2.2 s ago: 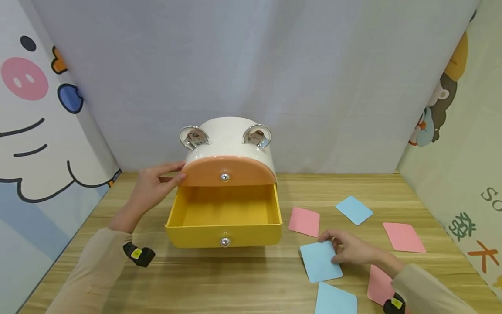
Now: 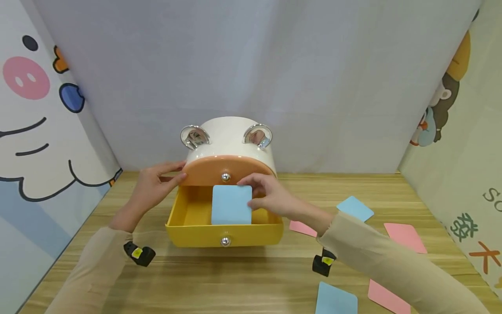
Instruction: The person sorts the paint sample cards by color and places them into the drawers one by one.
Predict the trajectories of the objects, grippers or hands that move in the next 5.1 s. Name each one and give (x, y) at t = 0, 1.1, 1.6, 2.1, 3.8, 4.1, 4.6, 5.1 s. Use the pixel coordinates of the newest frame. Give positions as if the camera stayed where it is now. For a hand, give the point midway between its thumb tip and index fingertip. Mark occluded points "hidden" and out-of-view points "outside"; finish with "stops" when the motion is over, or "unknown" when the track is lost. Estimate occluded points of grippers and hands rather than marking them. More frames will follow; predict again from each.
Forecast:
light blue square card: (231, 206) (215, 214) stops
light blue square card: (336, 302) (336, 302) (336, 302) (336, 302) (336, 302) (331, 301) (331, 301) (333, 286)
right hand: (241, 192) (225, 202) (230, 200) (260, 187) (322, 295) (320, 295) (324, 287) (329, 261)

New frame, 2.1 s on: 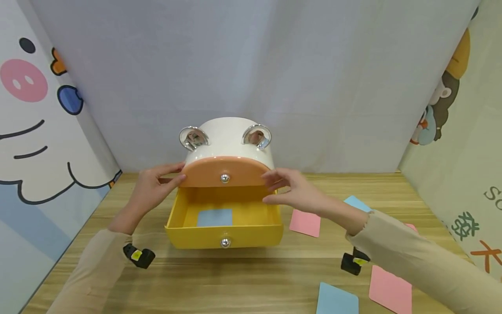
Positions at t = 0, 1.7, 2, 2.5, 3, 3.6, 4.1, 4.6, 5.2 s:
light blue square card: (338, 303) (338, 303) (332, 302) (332, 302) (334, 287) (308, 196) (266, 194) (248, 206) (249, 213)
right hand: (260, 188) (323, 295) (321, 296) (324, 287) (330, 261) (309, 180) (268, 176) (251, 189) (250, 197)

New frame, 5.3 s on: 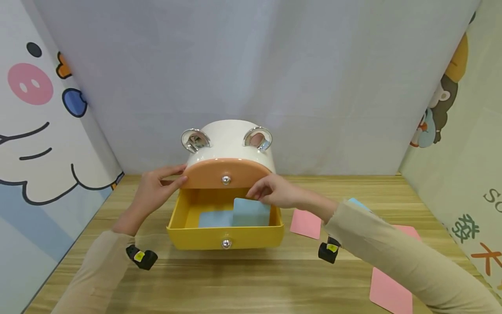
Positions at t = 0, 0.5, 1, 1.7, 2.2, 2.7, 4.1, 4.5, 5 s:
light blue square card: (358, 205) (358, 205) (358, 205) (358, 205) (351, 212) (351, 213) (271, 186) (239, 204) (235, 212)
right hand: (252, 198) (269, 186) (328, 176) (349, 209) (347, 212) (350, 207) (277, 172) (248, 187) (242, 199)

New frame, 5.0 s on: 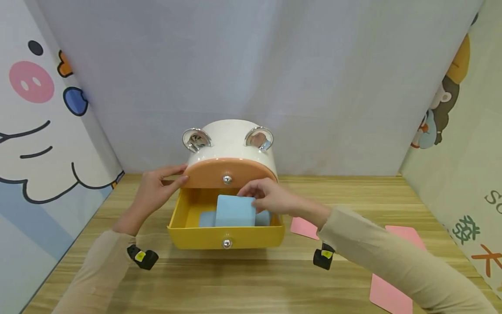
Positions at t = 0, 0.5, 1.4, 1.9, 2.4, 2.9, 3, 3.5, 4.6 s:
light blue square card: (209, 220) (209, 220) (209, 220) (209, 220) (209, 220) (209, 220) (209, 220) (215, 207) hidden
light blue square card: (262, 219) (262, 219) (262, 219) (262, 219) (262, 219) (262, 219) (262, 219) (254, 205) hidden
yellow drawer with silver knob: (227, 228) (227, 228) (227, 228) (227, 228) (227, 228) (226, 227) (226, 227) (227, 216) (230, 198)
right hand: (243, 199) (242, 203) (254, 202) (239, 245) (230, 242) (225, 240) (225, 239) (226, 224) (230, 201)

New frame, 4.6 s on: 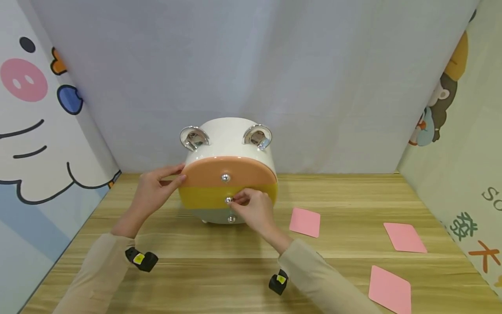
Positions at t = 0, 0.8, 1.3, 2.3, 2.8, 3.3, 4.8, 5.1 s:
gray-green drawer with silver knob: (225, 216) (225, 216) (228, 216) (229, 216) (229, 222) (229, 228) (229, 236) (229, 236)
right hand: (229, 200) (233, 217) (230, 216) (229, 217) (228, 227) (228, 238) (233, 256) (249, 254)

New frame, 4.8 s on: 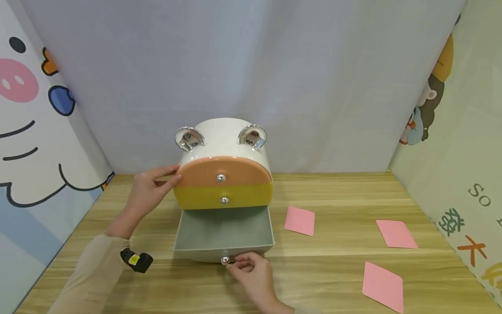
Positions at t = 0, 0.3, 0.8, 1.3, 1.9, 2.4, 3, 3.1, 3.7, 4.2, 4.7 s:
pink square card: (300, 221) (300, 221) (300, 221) (300, 221) (299, 221) (302, 214) (286, 212) (283, 217) (253, 227) (226, 231) (220, 239)
right hand: (229, 256) (245, 254) (287, 220) (300, 216) (299, 218) (302, 213) (285, 210) (282, 213) (254, 222) (230, 225) (221, 225)

